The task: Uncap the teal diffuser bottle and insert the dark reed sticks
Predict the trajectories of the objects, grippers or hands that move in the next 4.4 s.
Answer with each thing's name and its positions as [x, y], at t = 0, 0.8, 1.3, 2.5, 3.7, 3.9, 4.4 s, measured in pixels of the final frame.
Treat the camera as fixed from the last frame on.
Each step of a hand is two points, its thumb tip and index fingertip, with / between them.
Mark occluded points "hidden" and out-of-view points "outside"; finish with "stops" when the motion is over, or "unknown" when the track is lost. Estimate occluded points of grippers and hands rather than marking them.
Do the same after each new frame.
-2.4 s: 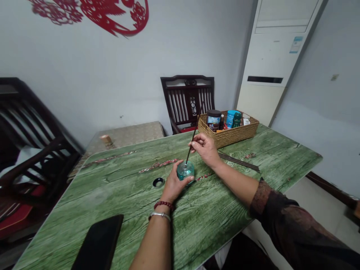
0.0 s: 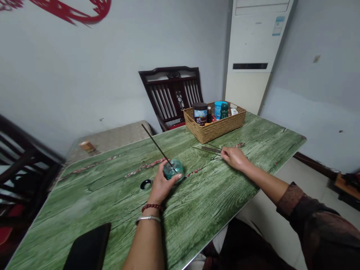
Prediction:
dark reed stick: [217, 152] [168, 142] [147, 155] stops
dark reed stick: hidden hidden hidden [204, 142] [173, 144] stops
right hand: [222, 155]/[222, 157] [167, 149]/[169, 147] [204, 156]/[202, 155] [204, 144]/[204, 142] [229, 153]/[225, 152] [226, 156]/[225, 155] [224, 159]/[224, 156]

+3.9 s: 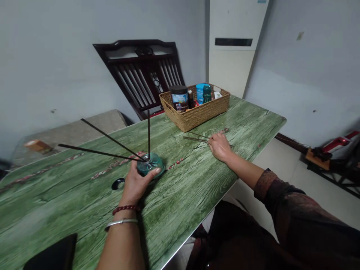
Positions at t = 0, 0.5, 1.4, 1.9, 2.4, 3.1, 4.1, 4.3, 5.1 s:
dark reed stick: hidden hidden [142, 118] [118, 142] [117, 145] stops
dark reed stick: hidden hidden [205, 143] [205, 143] [205, 143] [198, 147] [121, 137] [125, 140] [125, 140]
right hand: [210, 144]/[208, 143] [207, 147]/[208, 145] [138, 131]/[144, 129] [142, 156]/[139, 153] [207, 143]/[205, 142] [203, 145]/[203, 146] [137, 152]/[137, 150] [154, 152]/[153, 148] [210, 144]/[209, 145]

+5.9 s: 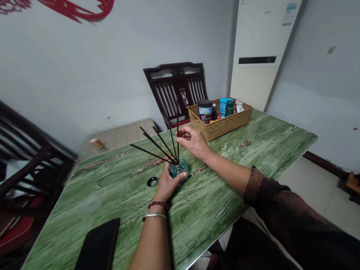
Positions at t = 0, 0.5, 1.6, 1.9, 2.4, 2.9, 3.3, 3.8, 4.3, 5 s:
teal glass diffuser bottle: [179, 170] [178, 168] [172, 145] [172, 145] [172, 145] [172, 145] [172, 145] [172, 145] [174, 153] [182, 172]
left hand: [187, 172]/[178, 161] [183, 170]/[174, 160] [167, 151]/[158, 149] [167, 163]/[162, 161] [159, 165]/[149, 150] [167, 168]/[157, 158] [164, 170]/[156, 159] [169, 141]/[155, 138] [178, 150]/[172, 143] [185, 173]/[176, 158]
right hand: [175, 140]/[177, 137] [191, 158]/[188, 154] [195, 159]/[192, 156] [195, 158]/[195, 154] [196, 131]/[191, 119] [192, 156]/[187, 143] [193, 157]/[187, 144] [189, 152]/[186, 148] [183, 153]/[184, 146] [174, 148]/[169, 153]

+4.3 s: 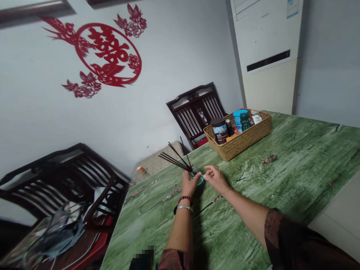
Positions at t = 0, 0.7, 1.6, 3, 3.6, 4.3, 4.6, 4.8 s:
teal glass diffuser bottle: [196, 176] [203, 199] [205, 196] stops
shiny ring cap: [175, 210] [175, 210] [181, 199] [199, 189] stops
left hand: [199, 173]/[194, 167] [206, 201]/[196, 184] [177, 196]/[182, 189] [205, 195]/[197, 187] [203, 193]/[195, 181] [203, 193]/[198, 183] [205, 195]/[201, 183] [205, 195]/[201, 184]
right hand: [203, 177]/[204, 169] [192, 176]/[189, 181] [246, 170]/[248, 166] [203, 208]/[201, 187] stops

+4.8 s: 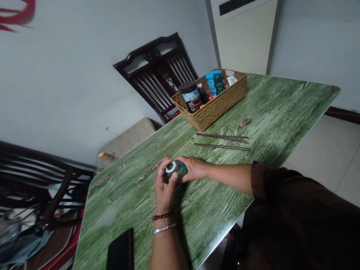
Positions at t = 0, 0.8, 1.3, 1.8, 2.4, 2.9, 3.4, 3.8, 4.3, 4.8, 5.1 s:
left hand: [177, 172]/[172, 161] [177, 171]/[160, 158] [177, 170]/[163, 158] [179, 170]/[165, 158] [173, 164]/[165, 159] [145, 189]/[146, 191] [160, 207]/[157, 218] [167, 206]/[157, 221] [160, 196]/[153, 198] [170, 175]/[165, 162] [170, 173]/[166, 162]
right hand: [179, 184]/[175, 164] [179, 184]/[174, 164] [179, 183]/[174, 164] [178, 183]/[174, 164] [175, 176]/[172, 159] [176, 166]/[185, 159] [196, 164]/[213, 163] [195, 172]/[211, 170] [186, 181]/[193, 171] [174, 184]/[170, 164] [175, 183]/[171, 165]

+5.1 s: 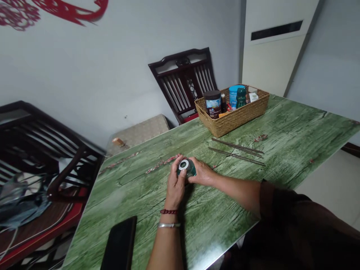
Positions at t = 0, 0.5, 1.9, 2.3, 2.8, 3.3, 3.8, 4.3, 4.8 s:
shiny ring cap: [183, 165] [183, 165] [181, 166] [182, 166] [166, 175] [163, 178] [160, 181] [157, 185] [157, 185]
left hand: [188, 169]/[184, 157] [180, 171]/[174, 155] [190, 168]/[175, 161] [184, 170]/[176, 159] [172, 176]/[168, 170] [166, 168]/[165, 161] [177, 174]/[180, 167] [183, 169]/[171, 158] [196, 166]/[183, 156]
right hand: [186, 181]/[185, 162] [184, 184]/[185, 162] [186, 183]/[184, 163] [184, 184]/[184, 163] [185, 185]/[185, 163] [185, 183]/[185, 155] [235, 159]/[232, 157] [239, 153]/[234, 153] [236, 150]/[235, 151]

